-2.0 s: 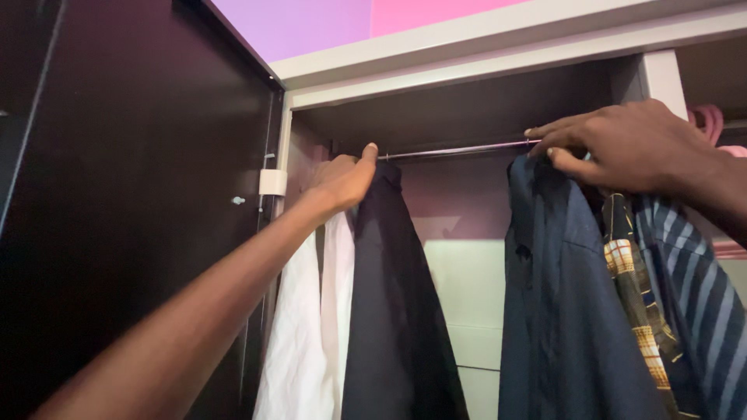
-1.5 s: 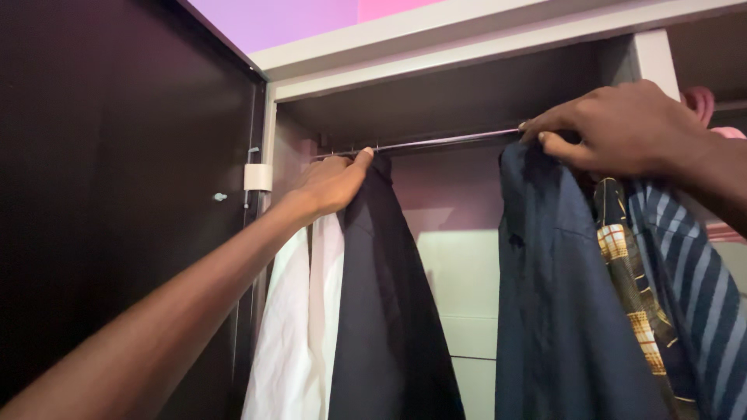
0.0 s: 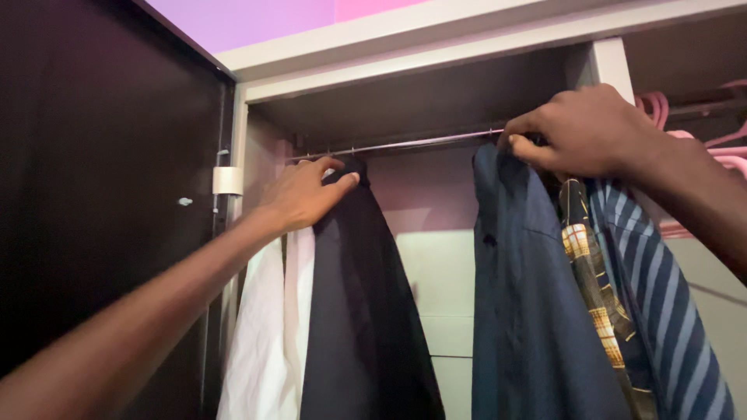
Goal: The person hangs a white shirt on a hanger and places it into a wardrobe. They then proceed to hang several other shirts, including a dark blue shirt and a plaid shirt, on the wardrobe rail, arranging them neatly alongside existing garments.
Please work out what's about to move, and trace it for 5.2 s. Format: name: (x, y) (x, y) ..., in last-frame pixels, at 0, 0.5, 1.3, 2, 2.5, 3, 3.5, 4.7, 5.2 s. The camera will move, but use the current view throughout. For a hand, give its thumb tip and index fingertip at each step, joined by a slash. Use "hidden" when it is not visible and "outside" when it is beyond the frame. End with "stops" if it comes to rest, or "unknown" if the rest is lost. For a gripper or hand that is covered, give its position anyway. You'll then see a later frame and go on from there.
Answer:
white shirt: (271, 315) (271, 315) (292, 216) (270, 284) (267, 292) (284, 307) (281, 299) (279, 316) (262, 315)
pale pink shirt: (298, 280) (298, 280) (298, 280) (291, 271) (287, 262) (304, 294) (300, 286) (278, 270) (278, 270)
black shirt: (362, 303) (371, 314) (362, 289) (349, 283) (349, 283) (349, 283) (349, 283) (352, 295) (335, 296)
dark blue shirt: (531, 286) (524, 278) (519, 266) (517, 262) (517, 264) (513, 270) (520, 285) stops
left hand: (354, 177)/(338, 167) (399, 210)/(374, 196) (354, 192)/(342, 178) (298, 170)/(300, 164) (287, 167)/(289, 156) (319, 176)/(320, 164) (309, 166)/(308, 159) (357, 159)/(354, 147) (319, 171)/(315, 156)
right hand: (523, 145)/(515, 141) (519, 148)/(516, 140) (520, 148)/(519, 134) (517, 144)/(516, 134) (520, 142)/(520, 130) (518, 140)/(525, 130) (518, 141)/(507, 119) (526, 140)/(531, 139) (525, 137)/(534, 130)

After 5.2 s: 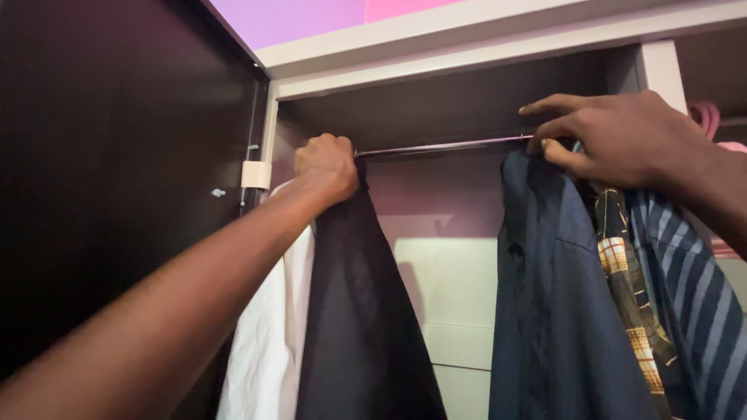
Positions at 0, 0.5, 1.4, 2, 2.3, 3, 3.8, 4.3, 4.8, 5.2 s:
white shirt: (280, 315) (264, 322) (268, 330) (277, 328) (270, 322) (269, 317) (269, 312) (272, 320) (273, 315) (271, 323)
black shirt: (356, 297) (351, 308) (358, 315) (365, 313) (360, 307) (359, 308) (349, 299) (358, 292) stops
left hand: (343, 176)/(340, 161) (349, 179)/(331, 169) (345, 168)/(331, 172) (375, 180)/(340, 190) (348, 171)/(337, 180) (327, 171)/(315, 172) (325, 169)/(311, 167) (320, 167)/(311, 173) (320, 165)/(312, 174) (328, 173)/(317, 182)
right hand: (553, 150)/(561, 144) (552, 149)/(560, 142) (561, 152)/(566, 145) (560, 148)/(569, 141) (556, 148)/(567, 141) (554, 143)/(554, 140) (543, 141)/(540, 141) (552, 135)/(546, 134) stops

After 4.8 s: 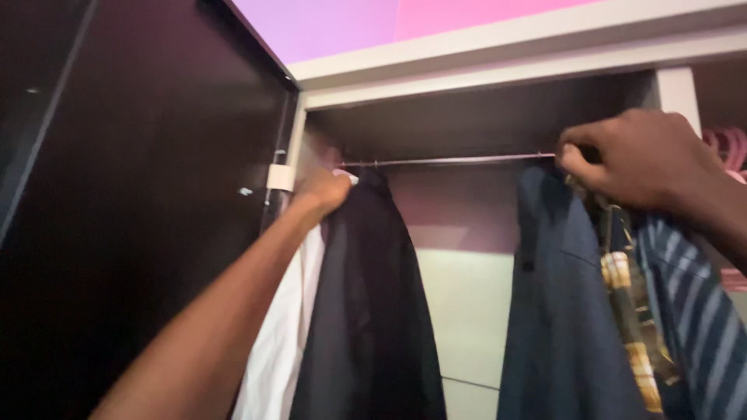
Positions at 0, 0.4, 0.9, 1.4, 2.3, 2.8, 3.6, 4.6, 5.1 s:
white shirt: (284, 315) (281, 323) (288, 301) (292, 292) (312, 264) stops
dark blue shirt: (560, 297) (560, 297) (560, 297) (560, 297) (560, 297) (563, 311) (524, 308) (415, 299) (393, 296)
left hand: (342, 173)/(335, 181) (350, 182)/(339, 190) (348, 185)/(331, 198) (354, 192)/(338, 206) (523, 197)/(519, 206) (577, 174)/(560, 207) (524, 179)/(499, 191) (427, 185)/(418, 193) (401, 192)/(398, 192)
right hand: (570, 162)/(573, 160) (569, 162)/(572, 156) (571, 158)/(572, 153) (572, 162)/(571, 162) (571, 167)/(574, 165) (575, 164)/(574, 159) (580, 170)/(578, 165) (589, 170)/(586, 168) (588, 167)/(588, 163)

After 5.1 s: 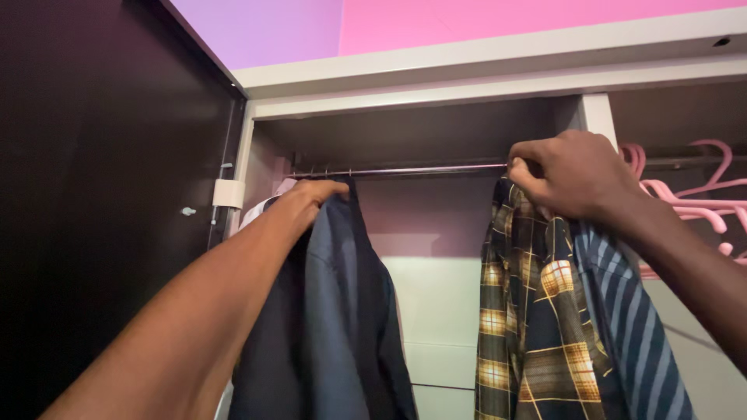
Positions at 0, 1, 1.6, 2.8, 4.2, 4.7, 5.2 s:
white shirt: (257, 215) (257, 215) (257, 215) (257, 215) (257, 215) (257, 215) (270, 324)
black shirt: (280, 333) (280, 333) (280, 333) (280, 333) (280, 333) (280, 333) (304, 311)
dark blue shirt: (344, 303) (364, 330) (350, 299) (322, 286) (363, 313) (360, 310) (363, 301)
left hand: (348, 197)/(346, 198) (404, 237)/(396, 221) (401, 379)/(400, 353) (373, 378)/(364, 373) (362, 225)/(329, 187) (357, 209)/(319, 200) (357, 208)/(319, 205)

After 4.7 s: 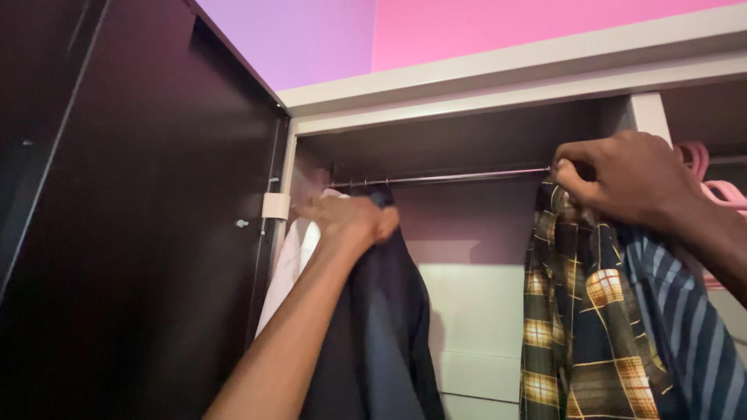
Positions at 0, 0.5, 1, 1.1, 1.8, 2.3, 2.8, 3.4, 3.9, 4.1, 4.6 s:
white shirt: (309, 245) (298, 333) (310, 346) (313, 348) (318, 232) (316, 295) stops
pale pink shirt: (281, 286) (281, 286) (304, 261) (304, 264) (291, 319) (297, 288) stops
black shirt: (335, 344) (331, 322) (345, 335) (345, 337) (333, 356) (342, 309) stops
dark blue shirt: (391, 321) (397, 310) (405, 317) (405, 314) (399, 304) (383, 348) stops
yellow and black plaid shirt: (578, 309) (578, 309) (578, 309) (578, 309) (578, 309) (578, 309) (578, 309) (578, 309) (593, 320) (588, 316) (582, 326)
left hand: (386, 216)/(349, 208) (386, 215)/(349, 212) (391, 239)/(343, 214) (390, 244)/(341, 218) (364, 287)/(337, 227) (384, 301)/(336, 277) (394, 254)/(365, 214) (540, 199)/(501, 211) (601, 198)/(595, 215) (591, 192)/(575, 202) (555, 193)/(544, 203)
right hand: (562, 172)/(563, 172) (565, 171)/(562, 174) (562, 167)/(559, 167) (563, 167)/(560, 168) (565, 167)/(562, 170) (569, 169)/(565, 172) (574, 170)/(571, 170) (598, 145)/(589, 164) (589, 150)/(586, 165) (585, 153)/(583, 164) (588, 156)/(588, 166)

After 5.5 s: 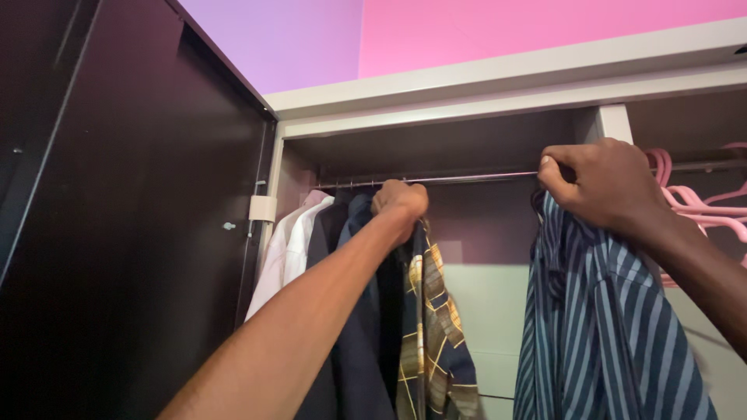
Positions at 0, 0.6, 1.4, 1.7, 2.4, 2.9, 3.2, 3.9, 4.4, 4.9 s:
yellow and black plaid shirt: (432, 321) (403, 324) (399, 323) (407, 331) (404, 330) (410, 345) (404, 295) stops
left hand: (415, 192)/(404, 199) (395, 202)/(380, 207) (396, 210)/(376, 207) (396, 243)/(390, 226) (385, 253)/(384, 219) (433, 265)/(420, 248) (484, 272)/(468, 260) (553, 219)/(563, 231) (549, 217)/(564, 235) (556, 230)/(568, 249)
right hand: (547, 166)/(547, 171) (553, 164)/(555, 178) (551, 165)/(553, 175) (556, 164)/(562, 178) (559, 162)/(565, 176) (559, 162)/(563, 174) (557, 160)/(561, 171) (558, 161)/(564, 169) (557, 161)/(565, 168) (558, 155)/(559, 167)

